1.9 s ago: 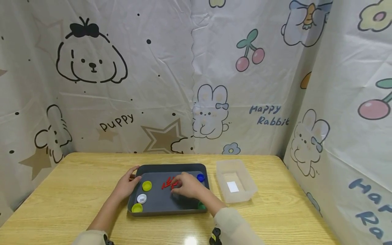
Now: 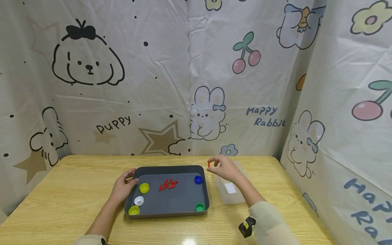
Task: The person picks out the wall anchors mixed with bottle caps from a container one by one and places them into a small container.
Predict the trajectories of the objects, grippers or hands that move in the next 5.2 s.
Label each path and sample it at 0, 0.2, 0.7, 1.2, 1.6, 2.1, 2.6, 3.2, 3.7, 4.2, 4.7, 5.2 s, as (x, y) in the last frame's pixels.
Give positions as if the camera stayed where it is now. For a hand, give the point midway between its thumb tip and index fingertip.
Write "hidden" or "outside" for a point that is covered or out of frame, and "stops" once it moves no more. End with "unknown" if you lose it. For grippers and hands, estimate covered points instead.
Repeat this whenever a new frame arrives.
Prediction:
red wall anchor: (209, 164) (213, 165) (222, 167) (222, 168) (221, 170) (220, 170) hidden hidden hidden hidden hidden hidden
right hand: (207, 165) (211, 165) (220, 166) (220, 167) (219, 169) (218, 170) (219, 168) (218, 163) (206, 164) (190, 171) (181, 178) (177, 182)

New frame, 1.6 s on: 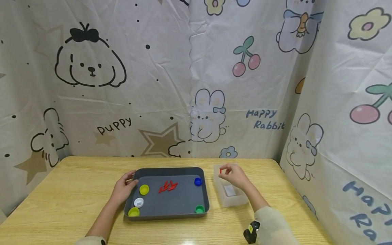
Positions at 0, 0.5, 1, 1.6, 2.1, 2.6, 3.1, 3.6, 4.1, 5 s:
right hand: (219, 171) (218, 171) (219, 170) (218, 165) (206, 166) (190, 173) (181, 180) (177, 183) stops

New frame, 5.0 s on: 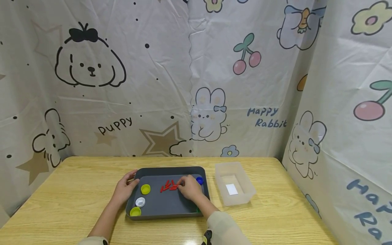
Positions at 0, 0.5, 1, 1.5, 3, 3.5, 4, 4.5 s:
red wall anchor: (176, 185) (177, 185) (178, 182) (182, 180) (202, 170) (210, 166) (219, 167) (225, 170)
right hand: (177, 184) (179, 183) (180, 182) (184, 179) (203, 170) (211, 167) (220, 167) (226, 170)

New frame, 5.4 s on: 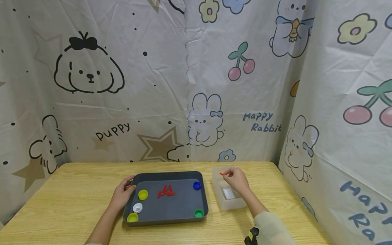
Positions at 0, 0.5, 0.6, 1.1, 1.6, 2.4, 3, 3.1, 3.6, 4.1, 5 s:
red wall anchor: (222, 174) (220, 184) stops
right hand: (223, 175) (222, 172) (222, 171) (217, 171) (210, 171) (204, 172) (199, 173) (198, 174) (192, 178) (186, 182) (175, 194)

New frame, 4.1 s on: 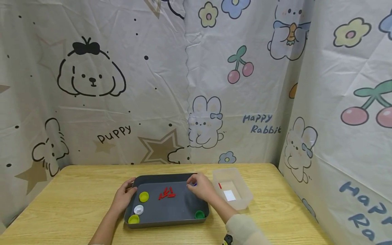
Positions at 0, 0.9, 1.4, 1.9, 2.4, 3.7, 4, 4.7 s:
right hand: (187, 183) (176, 195) (174, 196) (174, 196) (174, 196) (170, 196) (171, 196) (174, 194)

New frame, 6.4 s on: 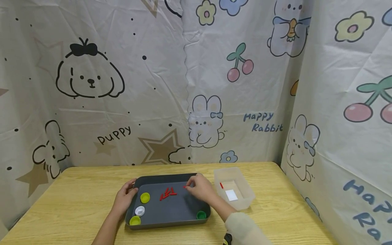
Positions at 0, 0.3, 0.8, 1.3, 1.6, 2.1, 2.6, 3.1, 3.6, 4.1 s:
red wall anchor: (186, 186) (189, 186) (195, 183) (200, 181) (204, 178) (213, 175) (221, 176) (224, 176) (225, 175) hidden
right hand: (187, 186) (189, 185) (195, 183) (201, 180) (204, 178) (213, 175) (221, 177) (225, 177) (225, 175) (224, 173)

